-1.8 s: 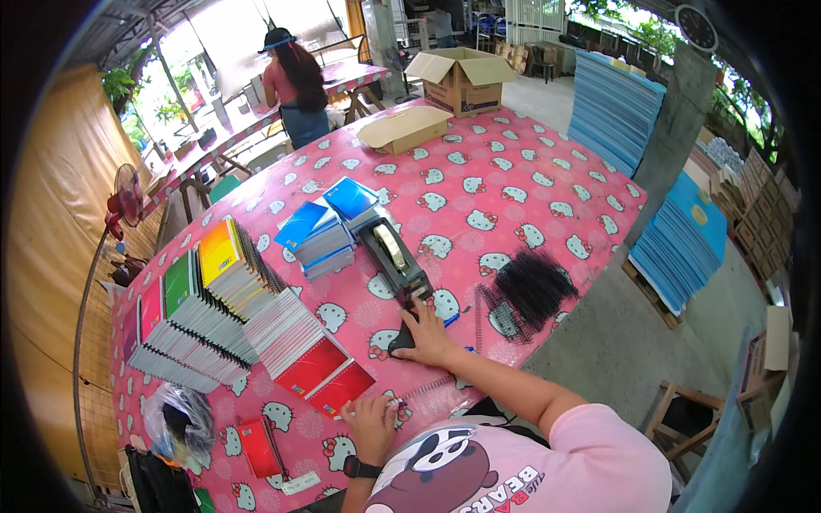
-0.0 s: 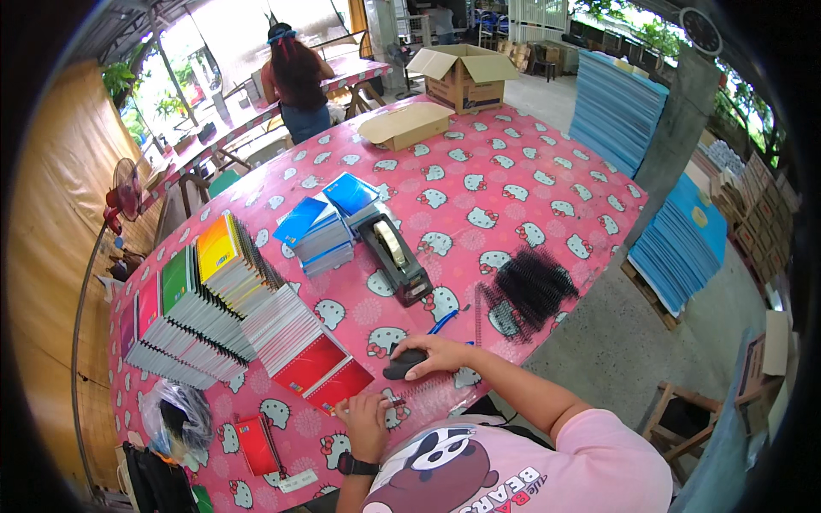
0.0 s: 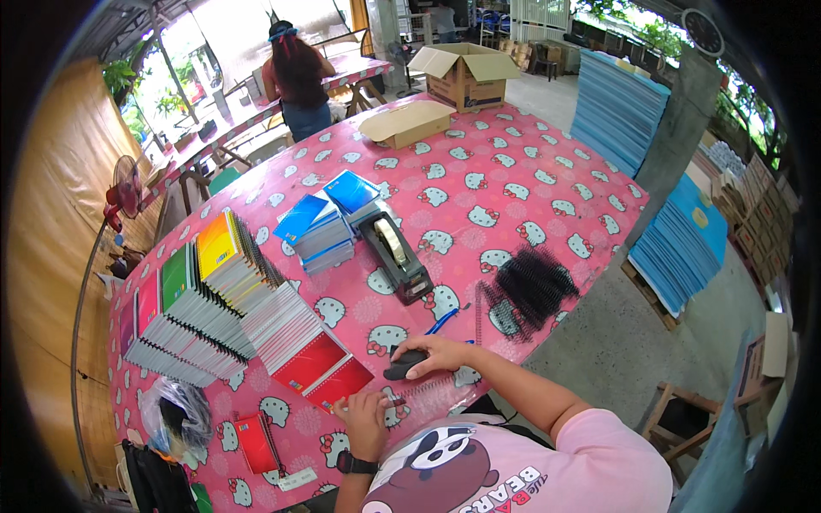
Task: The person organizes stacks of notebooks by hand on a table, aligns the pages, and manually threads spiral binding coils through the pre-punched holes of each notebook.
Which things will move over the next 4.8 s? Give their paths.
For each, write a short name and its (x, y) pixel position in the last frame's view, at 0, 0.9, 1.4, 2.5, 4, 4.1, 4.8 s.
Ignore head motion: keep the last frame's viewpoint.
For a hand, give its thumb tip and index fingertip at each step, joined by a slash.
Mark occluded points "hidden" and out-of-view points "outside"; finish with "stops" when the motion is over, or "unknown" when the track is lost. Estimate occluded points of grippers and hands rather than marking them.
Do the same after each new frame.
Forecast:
black rubber pad: (405, 364) (395, 398) (386, 391) (368, 402) (364, 412) (365, 411) (365, 405)
red notebook with spiral coil: (410, 399) (396, 407) (385, 408) stops
left hand: (391, 405)/(381, 395) (389, 415)/(373, 396) (363, 421)/(353, 412) (349, 414)/(345, 403) stops
right hand: (410, 381)/(395, 356) (404, 404)/(390, 397) (389, 398)/(380, 391) (367, 401)/(368, 399) (368, 410)/(372, 402) (370, 410)/(372, 403) (369, 405)/(367, 397)

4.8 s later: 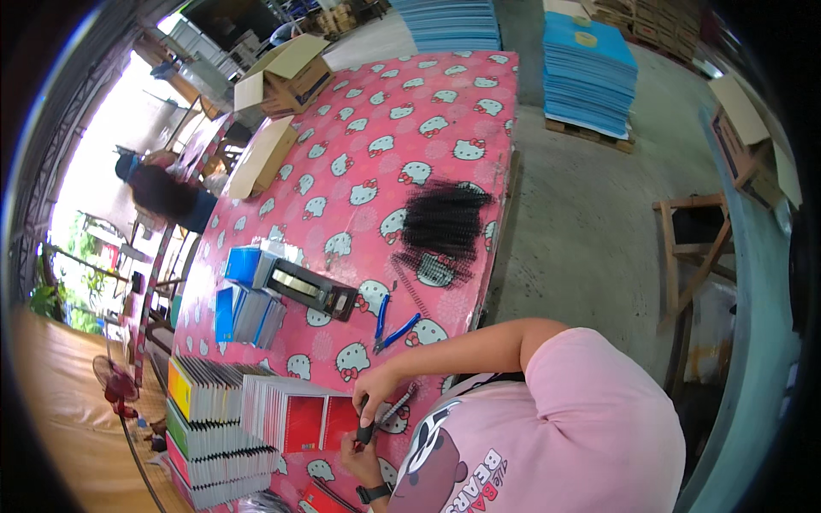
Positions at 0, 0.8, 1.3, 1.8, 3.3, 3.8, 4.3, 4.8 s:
black rubber pad: (366, 427) (363, 366) (327, 387) stops
red notebook with spiral coil: (391, 413) (385, 409) (347, 424) (343, 430) (335, 453) (334, 454) (346, 457) (313, 492)
left hand: (374, 435)/(362, 434) (378, 426)/(368, 421) (353, 419)/(327, 419) (350, 420)/(327, 420) (335, 436)/(331, 435) (336, 440)/(330, 438) (338, 434)/(333, 435) (301, 504)/(300, 497)
right hand: (368, 426)/(369, 417) (389, 375)/(368, 359) (345, 403)/(324, 402) (348, 418)/(326, 413) (348, 436)/(326, 428) (344, 435)/(331, 426) (337, 435)/(329, 426) (329, 408)/(309, 395)

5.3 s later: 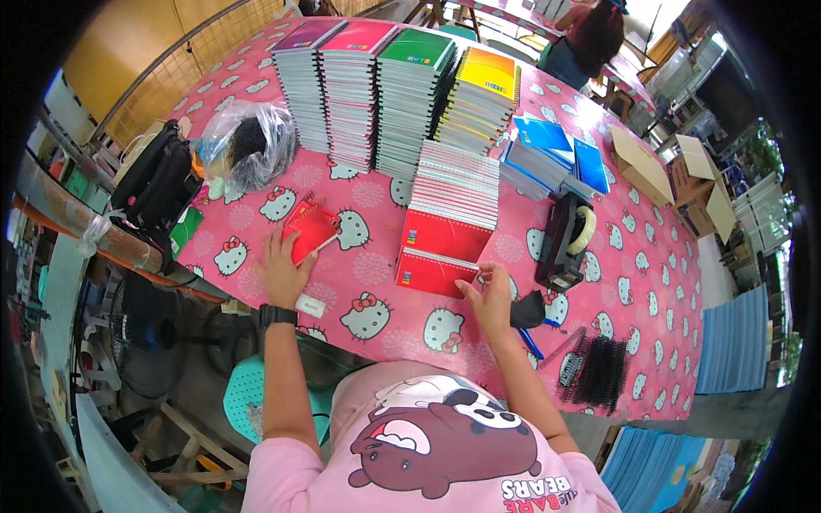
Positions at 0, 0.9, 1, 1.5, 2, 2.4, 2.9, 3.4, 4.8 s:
red unbound notebook: (436, 274) (433, 315) (431, 313) (433, 311) (402, 289) (402, 288) (402, 287) (403, 303) (391, 305)
red unbound notebook: hidden (434, 272) (434, 272) (435, 277) (445, 279) (446, 283) (453, 290) (456, 297) (443, 311)
red notebook cover: (445, 237) (445, 237) (445, 237) (445, 237) (445, 237) (445, 237) (450, 263) (454, 278) (463, 256)
left hand: (309, 254)/(289, 235) (439, 324)/(451, 315) (439, 322)/(450, 314) (440, 322)/(452, 311) (417, 291)/(420, 279) (416, 289)/(419, 277) (414, 290)/(419, 278) (414, 303)/(418, 290) (397, 319)/(410, 312)
right hand: (465, 278)/(481, 269) (511, 293)/(524, 284) (491, 280)/(503, 273) (471, 275)/(480, 275) (463, 271)/(480, 272) (466, 280)/(474, 274) (473, 280)/(469, 271) (478, 287)/(472, 282) (484, 270)/(487, 271)

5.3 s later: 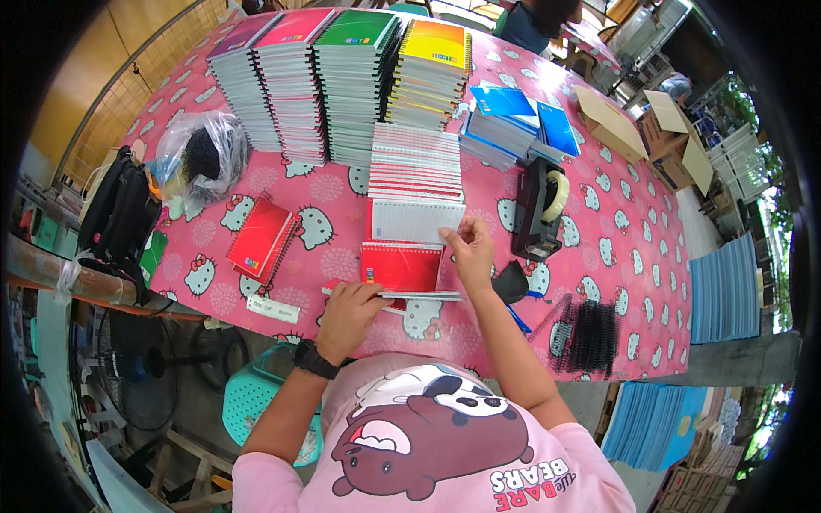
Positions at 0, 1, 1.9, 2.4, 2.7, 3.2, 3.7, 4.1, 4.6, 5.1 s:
red unbound notebook: (366, 299) (360, 302) (359, 303) (352, 294) (353, 269) (361, 265) (347, 300) (354, 295) (359, 284) (404, 301)
red unbound notebook: (418, 295) (418, 304) (415, 309) (406, 291) (409, 268) (411, 265) (406, 296) (407, 291) (411, 271) (411, 271)
white punched pages: (414, 221) (413, 276) (410, 288) (467, 251) (464, 245) (483, 243) (452, 255) (411, 264) (406, 248) (406, 248)
left hand: (375, 311)/(386, 300) (370, 316)/(381, 308) (368, 320)/(377, 312) (360, 303)/(372, 293) (361, 277)/(373, 269) (365, 269)/(373, 262) (354, 312)/(365, 306) (363, 302)/(374, 296) (367, 291)/(379, 279) (405, 309)/(415, 296)
right hand: (442, 229)/(455, 227) (433, 291)/(444, 283) (433, 299)/(433, 291) (473, 277)/(470, 268) (475, 270)/(472, 255) (484, 267)/(481, 252) (470, 269)/(466, 259) (446, 284)/(442, 262) (468, 278)/(474, 253) (431, 314)/(426, 298)

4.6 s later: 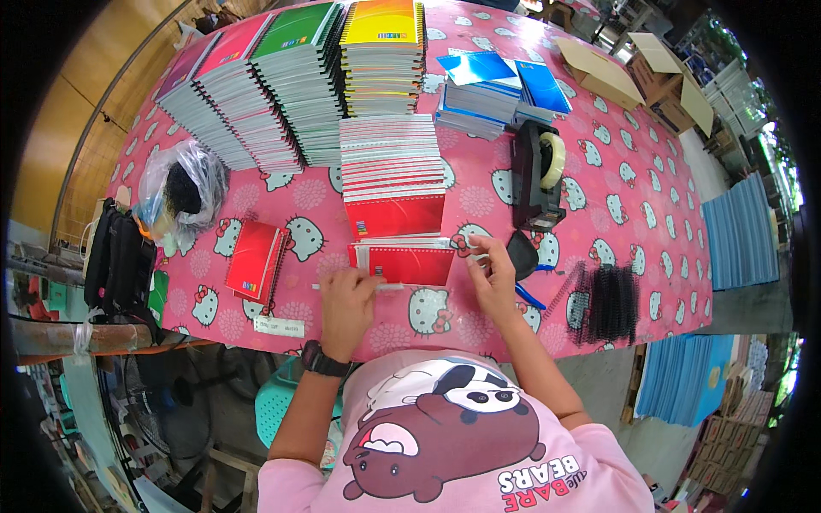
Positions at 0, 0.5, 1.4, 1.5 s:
red unbound notebook: (359, 287) (408, 297) (419, 312) (422, 311)
left hand: (369, 292)/(378, 279) (410, 305)/(418, 291) (417, 323)/(432, 308) (420, 323)/(435, 309)
right hand: (472, 263)/(473, 236) (439, 305)/(430, 290) (568, 271)/(575, 270) (572, 273)/(580, 272)

